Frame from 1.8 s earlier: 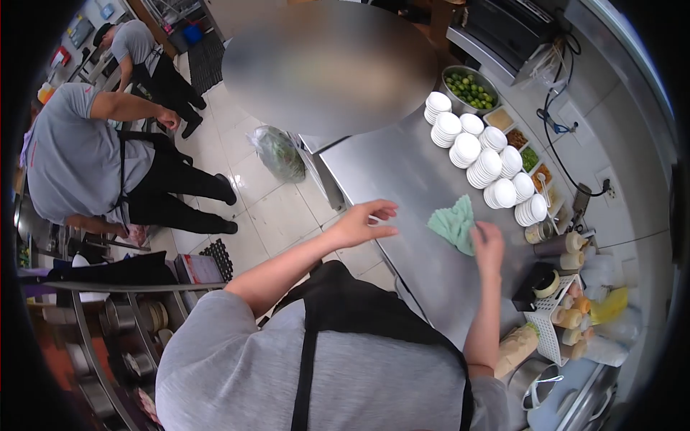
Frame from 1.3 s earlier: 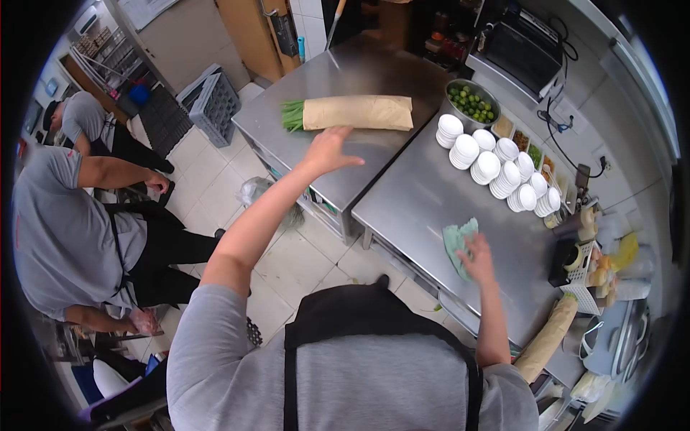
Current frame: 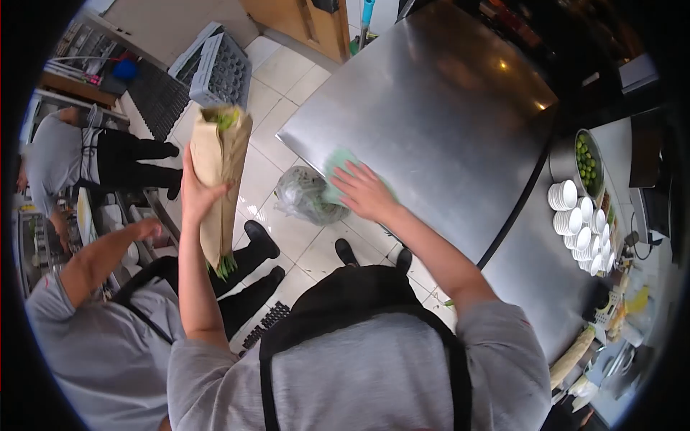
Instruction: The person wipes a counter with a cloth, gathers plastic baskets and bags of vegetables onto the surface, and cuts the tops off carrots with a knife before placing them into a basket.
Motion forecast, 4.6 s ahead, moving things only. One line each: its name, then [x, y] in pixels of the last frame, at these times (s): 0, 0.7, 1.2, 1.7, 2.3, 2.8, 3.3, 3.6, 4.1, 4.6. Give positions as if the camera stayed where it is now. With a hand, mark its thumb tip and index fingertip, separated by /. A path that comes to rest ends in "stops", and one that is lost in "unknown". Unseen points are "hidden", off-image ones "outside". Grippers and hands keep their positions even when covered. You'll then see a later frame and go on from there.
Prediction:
green cleaning cloth: [343, 172] [469, 135] [348, 68] [354, 89] [485, 247] [484, 236] [502, 116] [283, 186] [449, 80] [461, 121]
paper-wrapped bundle of green onions: [219, 185] [253, 230] [249, 238] [250, 219] [252, 199] [263, 194] [252, 227] [247, 235] [238, 243] [241, 222]
left hand: [228, 185]/[192, 142] [261, 219]/[240, 186] [256, 227]/[231, 198] unknown
right hand: [342, 199]/[334, 179] [470, 136]/[476, 120] [343, 74]/[345, 67] [342, 96]/[345, 85] [465, 248]/[486, 242] [471, 233]/[493, 232] [491, 116]/[497, 108] [295, 176]/[287, 167] [430, 83]/[437, 75] [466, 132]/[476, 119]

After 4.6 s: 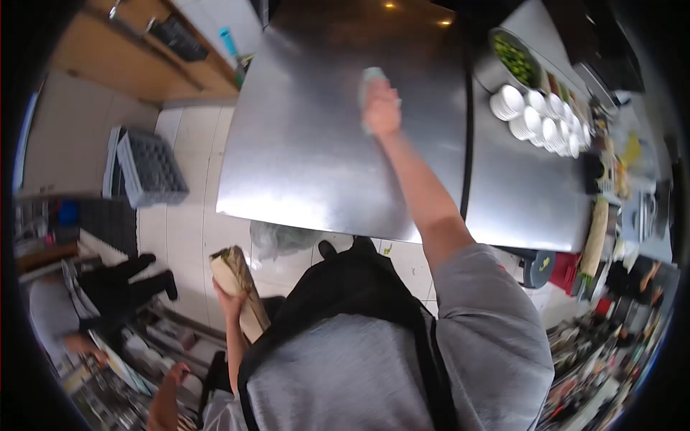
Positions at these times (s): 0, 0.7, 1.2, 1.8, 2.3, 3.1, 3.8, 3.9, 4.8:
green cleaning cloth: [374, 91] [502, 282] [531, 172] [568, 275] [586, 174] [591, 230] [586, 225] stops
paper-wrapped bundle of green onions: [240, 293] [191, 244] [456, 213] [531, 195] [536, 209] [563, 211] [637, 222] [630, 221] [577, 217]
paper-wrapped bundle of leafy greens: [594, 239] [594, 239] [594, 239] [594, 239] [594, 239] [594, 239] [594, 239] [595, 235] [588, 217]
left hand: [245, 292]/[215, 274] [195, 237]/[155, 213] [452, 215]/[465, 153] [534, 199]/[544, 147] [543, 219]/[551, 169] [563, 221]/[578, 170] [649, 212]/[649, 181] [645, 207]/[641, 185] [596, 205]/[583, 182]
right hand: [384, 99]/[386, 82] [501, 271]/[502, 263] [528, 185]/[529, 172] [572, 268]/[570, 268] [580, 172]/[584, 168] [583, 231]/[587, 230] [608, 238]/[617, 234] [611, 241]/[622, 239] [602, 226]/[608, 207]

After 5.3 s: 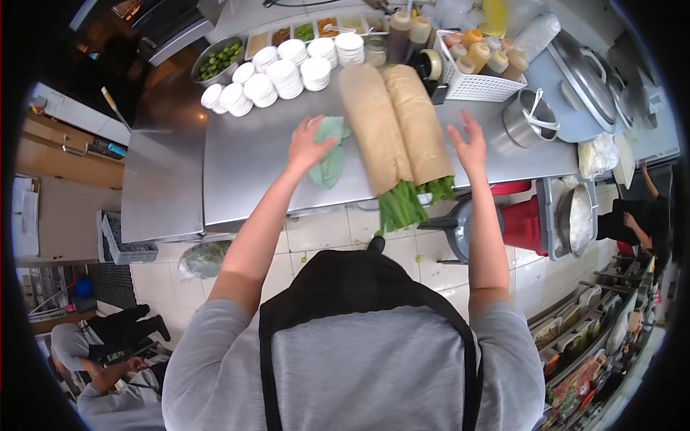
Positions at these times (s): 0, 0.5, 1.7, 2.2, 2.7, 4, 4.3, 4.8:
green cleaning cloth: [329, 151] [383, 183] [445, 156] [471, 256] [510, 230] [504, 153] [472, 130] [472, 130]
left hand: [337, 143]/[320, 120] [344, 226]/[350, 197] [439, 184]/[447, 175] [452, 278]/[460, 272] [356, 311]/[351, 307] [371, 275]/[369, 268] [368, 250]/[367, 245] [413, 257]/[410, 253]
right hand: [445, 129]/[459, 110] [404, 174]/[396, 163] [466, 178]/[467, 167] [489, 262]/[487, 251] [505, 232]/[510, 225] [545, 178]/[536, 170] [498, 247]/[514, 231] [454, 374]/[454, 376]

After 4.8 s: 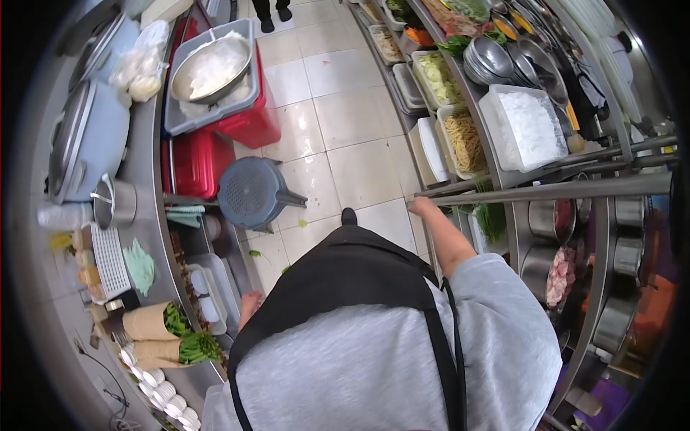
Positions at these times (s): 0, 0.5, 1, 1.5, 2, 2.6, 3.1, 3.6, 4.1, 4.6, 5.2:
small white plastic basket: hidden hidden hidden hidden [405, 100] [394, 87] [340, 46] outside [315, 3] outside outside
large white plastic basket: hidden hidden hidden hidden hidden [395, 82] [342, 37] outside outside outside outside
large white plastic basket: hidden hidden hidden hidden hidden hidden [342, 38] outside outside outside outside
left hand: [260, 290]/[259, 290] [262, 198]/[261, 199] [276, 73]/[282, 71] [311, 33]/[304, 33] [306, 93]/[303, 94] [304, 69]/[300, 71] [303, 49]/[298, 53] [274, 3]/[270, 5] [197, 8]/[184, 11] outside outside
right hand: [406, 208]/[413, 202] [401, 146]/[405, 142] [409, 113]/[413, 113] [377, 64]/[381, 66] [409, 123]/[409, 122] [397, 95]/[398, 97] [372, 66]/[372, 68] outside/[345, 1] [349, 1]/[347, 3] outside [331, 1]/outside

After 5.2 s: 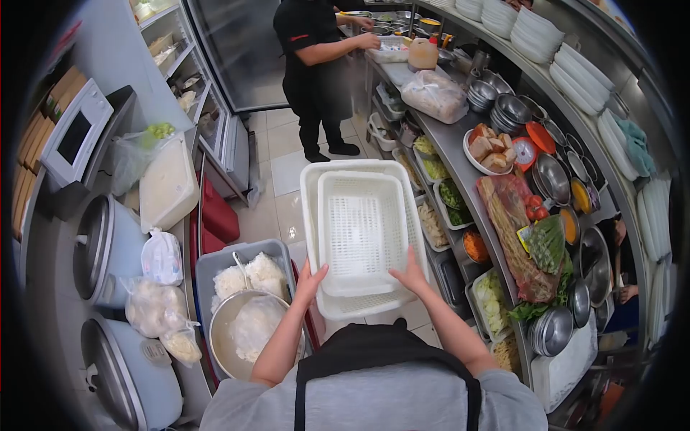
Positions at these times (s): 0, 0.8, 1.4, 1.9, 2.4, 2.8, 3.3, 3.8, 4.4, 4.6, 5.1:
small white plastic basket: [361, 232] [435, 292] hidden hidden hidden [461, 277] [432, 293] [399, 284] hidden hidden hidden
large white plastic basket: [362, 241] [366, 284] [392, 286] [396, 286] [395, 286] [392, 288] [389, 286] [397, 284] [452, 279] [455, 275] hidden
large white plastic basket: [362, 244] [362, 287] [385, 294] [389, 294] [389, 294] [387, 295] [385, 293] [391, 293] [376, 293] [377, 289] [314, 399]
left hand: [325, 264]/[319, 252] [344, 292]/[336, 283] [375, 296]/[366, 289] [363, 294]/[361, 295] [365, 303]/[362, 296] [364, 300]/[360, 294] [365, 298]/[360, 291] [371, 294]/[363, 283] [355, 307]/[350, 295] [353, 312]/[348, 297] outside
right hand: [396, 271]/[409, 248] [438, 316]/[447, 312] [414, 308]/[416, 304] [422, 304]/[422, 302] [425, 302]/[426, 299] [465, 287]/[465, 288] [438, 320]/[439, 319] [423, 316]/[427, 313] [460, 305]/[467, 307] [445, 307]/[449, 309] [388, 319]/[364, 321]

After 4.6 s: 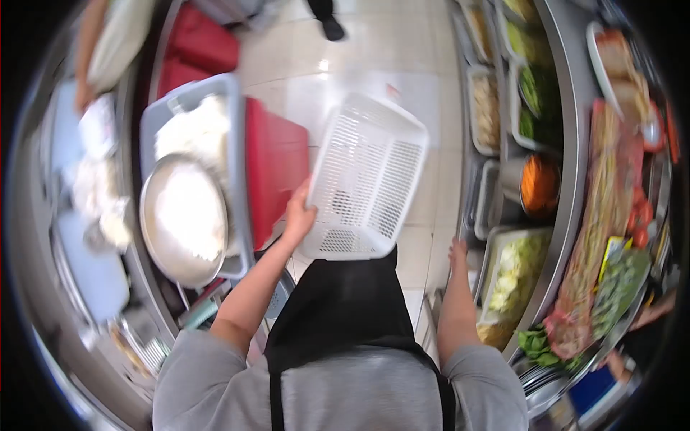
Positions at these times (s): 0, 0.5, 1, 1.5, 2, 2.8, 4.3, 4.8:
large white plastic basket: [364, 179] [174, 359] outside outside outside outside stops
left hand: [312, 208]/[312, 182] [212, 414]/[179, 397] outside outside outside/[382, 429] outside [328, 418]/[329, 415] [323, 420]/[323, 417]
right hand: [454, 235]/[458, 237] [296, 321]/[272, 278] outside/[247, 430] outside outside outside [312, 403]/[312, 402] [307, 400]/[309, 396]

